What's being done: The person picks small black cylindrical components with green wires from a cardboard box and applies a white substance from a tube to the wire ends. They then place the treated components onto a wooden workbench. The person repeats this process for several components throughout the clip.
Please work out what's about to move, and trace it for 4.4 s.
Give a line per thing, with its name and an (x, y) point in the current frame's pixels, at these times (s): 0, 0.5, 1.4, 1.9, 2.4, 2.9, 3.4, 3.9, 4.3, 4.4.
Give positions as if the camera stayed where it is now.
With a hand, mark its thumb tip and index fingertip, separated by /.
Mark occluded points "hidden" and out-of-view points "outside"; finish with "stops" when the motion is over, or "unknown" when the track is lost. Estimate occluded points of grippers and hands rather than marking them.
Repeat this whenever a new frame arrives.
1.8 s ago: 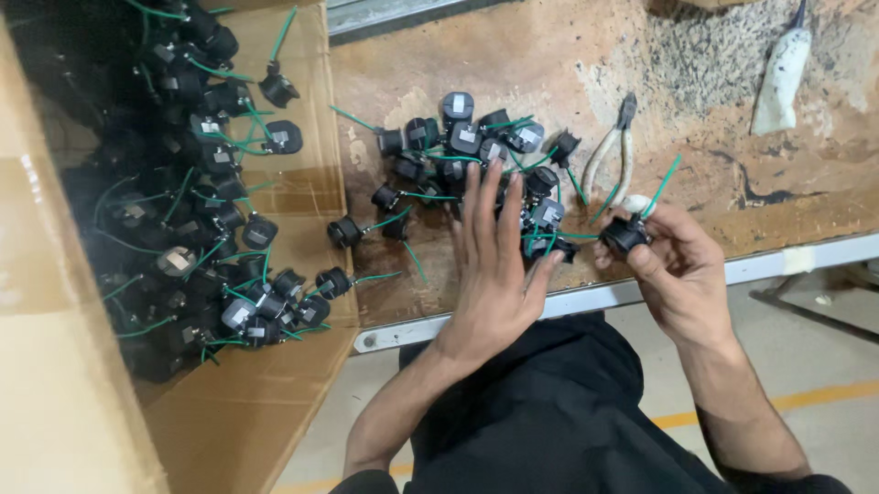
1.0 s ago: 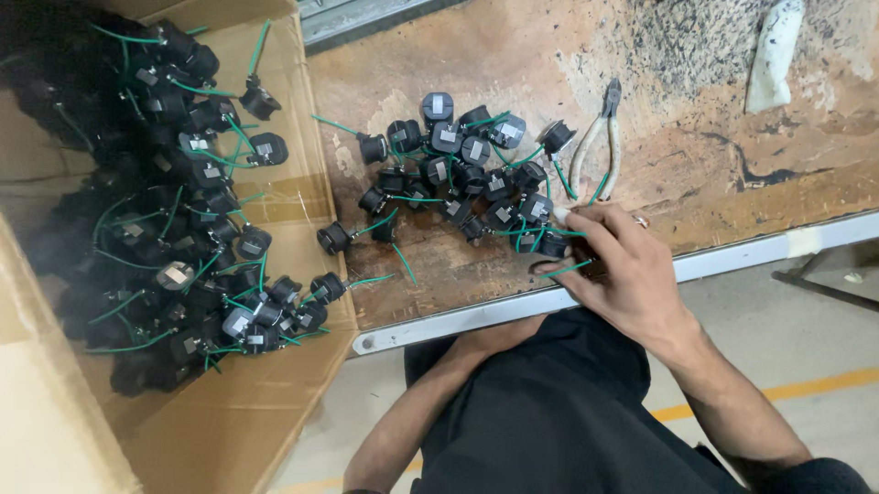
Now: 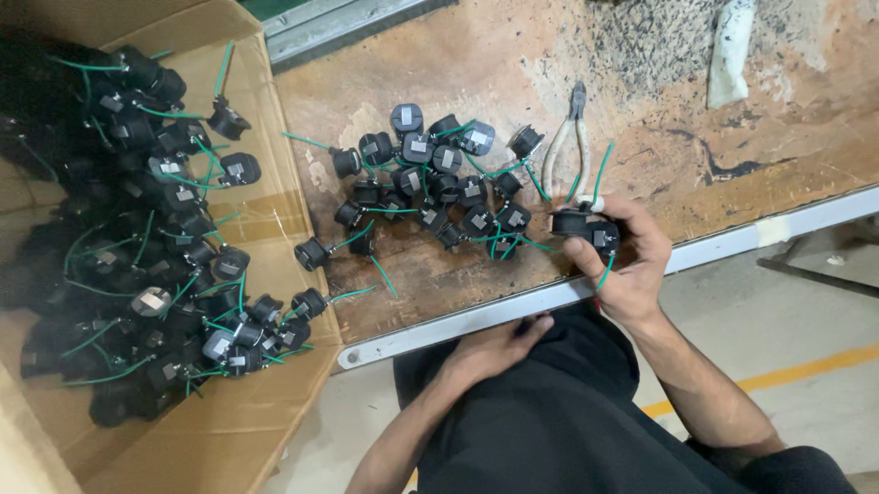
bunch of black components with green wires: (586, 229) (615, 243) (576, 265) (602, 264) (590, 274) (601, 257) (621, 250) (606, 234) (558, 240) (563, 243)
black component with green wire: (602, 235) (615, 242) (586, 259) hidden hidden hidden hidden hidden hidden hidden
black component with green wire: (500, 247) (504, 245) (528, 280) (516, 289) (539, 286) hidden hidden hidden hidden hidden
pair of black components with green wires: (496, 220) (496, 220) hidden hidden hidden hidden hidden (528, 256) (522, 269) (526, 267)
left hand: (552, 323)/(543, 310) (513, 267)/(493, 242) (523, 263)/(529, 254) (517, 256)/(537, 250) (531, 261)/(531, 247) (487, 249)/(498, 222) (511, 234)/(504, 219) (480, 230)/(490, 230) (463, 230)/(483, 229) (472, 231)/(489, 227)
right hand: (565, 244)/(589, 207) (592, 263)/(631, 215) (555, 284)/(561, 238) (584, 283)/(594, 237) (552, 305)/(573, 255) (570, 292)/(589, 230) (628, 278)/(636, 215) (662, 234)/(617, 177) (548, 293)/(568, 196) (545, 287)/(567, 200)

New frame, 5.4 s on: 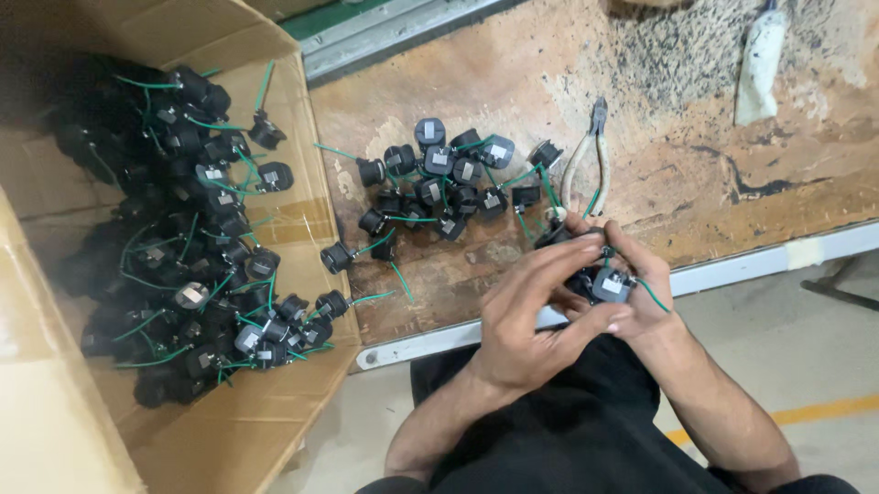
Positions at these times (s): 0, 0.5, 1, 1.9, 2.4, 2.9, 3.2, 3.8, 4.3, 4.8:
bunch of black components with green wires: (588, 266) (604, 251) (584, 248) (594, 243) (597, 252) (592, 252) (594, 249) (576, 249) (586, 250) (587, 247)
black component with green wire: (526, 196) (526, 196) (526, 196) (510, 227) (500, 244) (509, 254) (510, 266) (549, 266) hidden hidden
left hand: (601, 309)/(579, 261) (525, 252)/(535, 221) (503, 253)/(514, 236) (532, 223)/(528, 214) (490, 224)/(486, 214) (489, 221)/(500, 209) (499, 234)/(508, 217) (547, 253)/(537, 236) (479, 224)/(465, 189) (513, 240)/(481, 214)
right hand: (617, 221)/(564, 216) (643, 205)/(584, 216) (620, 207)/(576, 222) (636, 182)/(575, 220) (632, 196)/(573, 241) (624, 201)/(571, 244) (624, 198)/(572, 237) (616, 198)/(564, 192) (621, 199)/(579, 203) (625, 199)/(580, 196)

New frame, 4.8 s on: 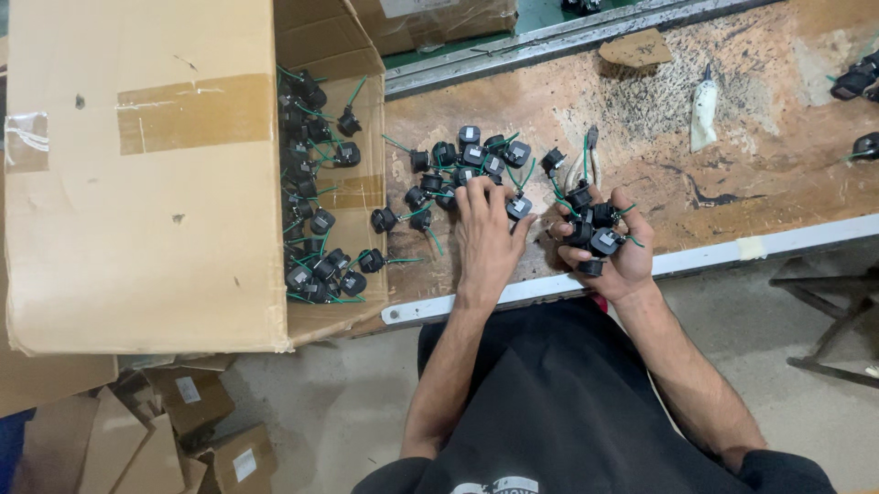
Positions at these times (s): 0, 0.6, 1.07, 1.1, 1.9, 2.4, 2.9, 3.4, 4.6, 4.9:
black component with green wire: (518, 207) (533, 197) (534, 220) (534, 220) (546, 231) (594, 227) (610, 218) (611, 221) hidden hidden
black component with green wire: (552, 161) (552, 161) (552, 161) (552, 161) (552, 161) (552, 161) (555, 159) (528, 200) (541, 211) (551, 223)
left hand: (533, 219)/(509, 192) (549, 212)/(526, 175) (566, 227)/(534, 193) (566, 227)/(534, 195) (574, 231)/(549, 206) (599, 246)/(577, 211) (546, 206)/(566, 155) (541, 215)/(524, 189) (558, 220)/(542, 179) (575, 231)/(557, 199)
right hand: (623, 190)/(588, 186) (627, 187)/(587, 187) (629, 187)/(591, 185) (628, 187)/(592, 186) (627, 188)/(589, 188) (621, 189)/(580, 187) (637, 188)/(579, 194) (640, 192)/(583, 199) (636, 190)/(577, 189) (633, 188)/(585, 185)

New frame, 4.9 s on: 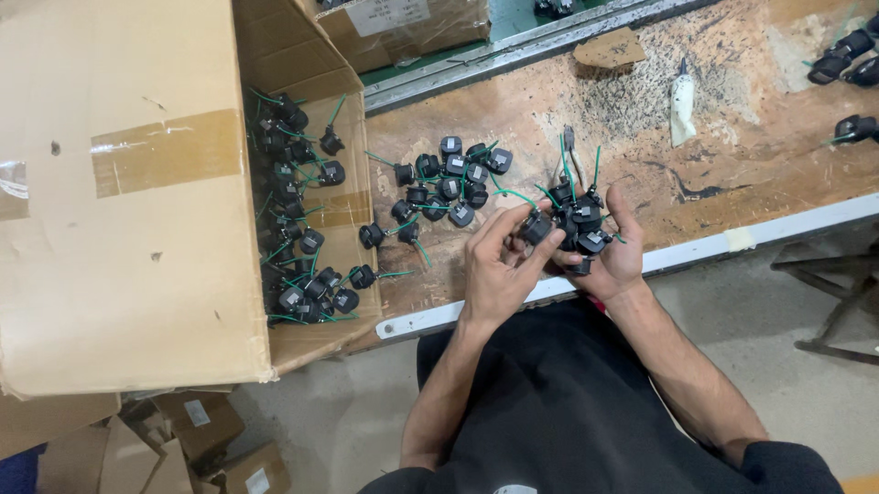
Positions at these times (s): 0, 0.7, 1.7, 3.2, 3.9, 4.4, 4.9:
black component with green wire: (475, 195) (476, 196) (513, 212) (523, 209) (586, 217) hidden hidden
black component with green wire: (461, 214) (461, 214) (461, 214) (461, 214) (461, 214) (463, 217) (494, 210)
left hand: (559, 234)/(540, 203) (490, 207)/(472, 185) (527, 227)/(494, 197) (520, 227)/(508, 194) (593, 239)/(576, 196) (469, 232)/(459, 200) (502, 226)/(485, 198)

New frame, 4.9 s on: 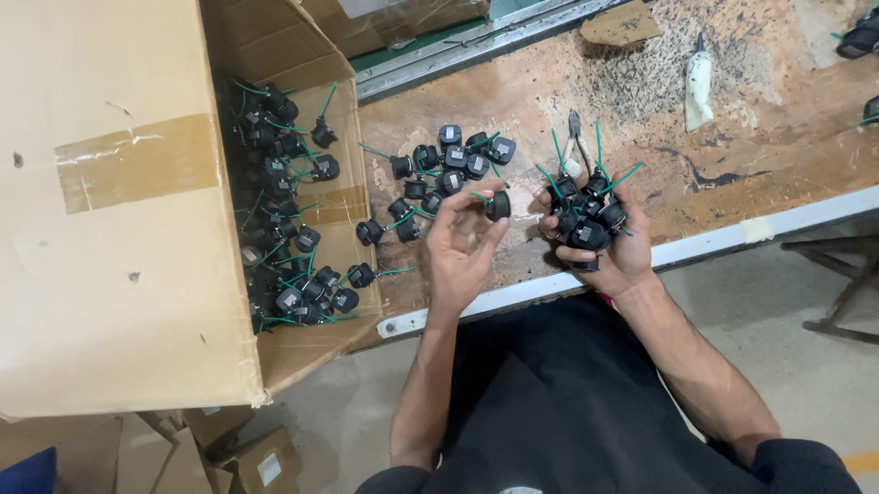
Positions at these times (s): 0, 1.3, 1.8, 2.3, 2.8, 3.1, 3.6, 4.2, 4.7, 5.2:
bunch of black components with green wires: (584, 221) (582, 221) (581, 223) (580, 222) (583, 231) (575, 241) (568, 237) (568, 237) (573, 232) (579, 238)
black component with green wire: (497, 206) (509, 226) (535, 241) (551, 237) hidden hidden hidden hidden hidden hidden
black component with green wire: (369, 232) (369, 232) (369, 232) (373, 232) hidden hidden hidden hidden hidden (493, 264)
black component with green wire: (408, 229) (408, 229) (408, 229) (406, 238) hidden hidden hidden hidden (480, 237) (471, 234)
left hand: (506, 221)/(487, 192) (526, 241)/(503, 201) (572, 244)/(535, 205) (452, 271)/(376, 215) (513, 233)/(491, 201) (531, 227)/(522, 191) (529, 231)/(520, 213) (539, 233)/(532, 215) (487, 247)/(470, 214) (475, 278)/(450, 237)
right hand: (623, 178)/(583, 178) (625, 183)/(577, 177) (620, 183)/(565, 175) (629, 177)/(558, 180) (624, 183)/(563, 190) (603, 186)/(551, 203) (600, 182)/(545, 188) (601, 187)/(551, 191) (612, 187)/(567, 190) (616, 192)/(548, 202)

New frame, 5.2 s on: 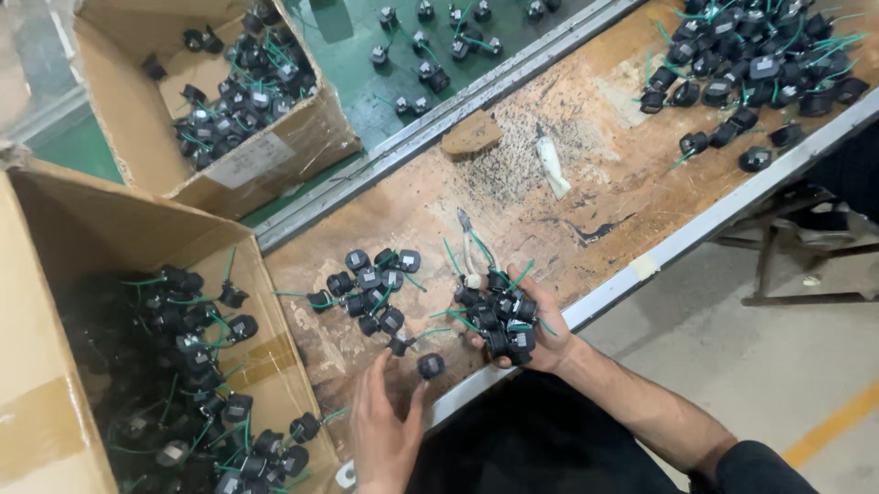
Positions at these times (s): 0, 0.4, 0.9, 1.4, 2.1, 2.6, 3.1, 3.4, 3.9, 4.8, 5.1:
black component with green wire: (431, 366) (431, 366) (436, 366) (441, 350) (475, 322) (496, 295) (497, 295) (495, 293) (488, 300) (490, 295) (495, 292)
left hand: (419, 384)/(383, 351) (408, 364)/(394, 349) (453, 367)/(426, 358) (462, 355)/(424, 330) (504, 333)/(459, 298) unknown
right hand: (516, 266)/(462, 292) (527, 262)/(465, 298) (531, 262)/(477, 280) (532, 261)/(474, 290) (533, 264)/(488, 296) (538, 260)/(479, 295) (537, 259)/(480, 295) (536, 258)/(477, 292) (527, 266)/(463, 301) (526, 261)/(466, 291) (533, 259)/(469, 287)

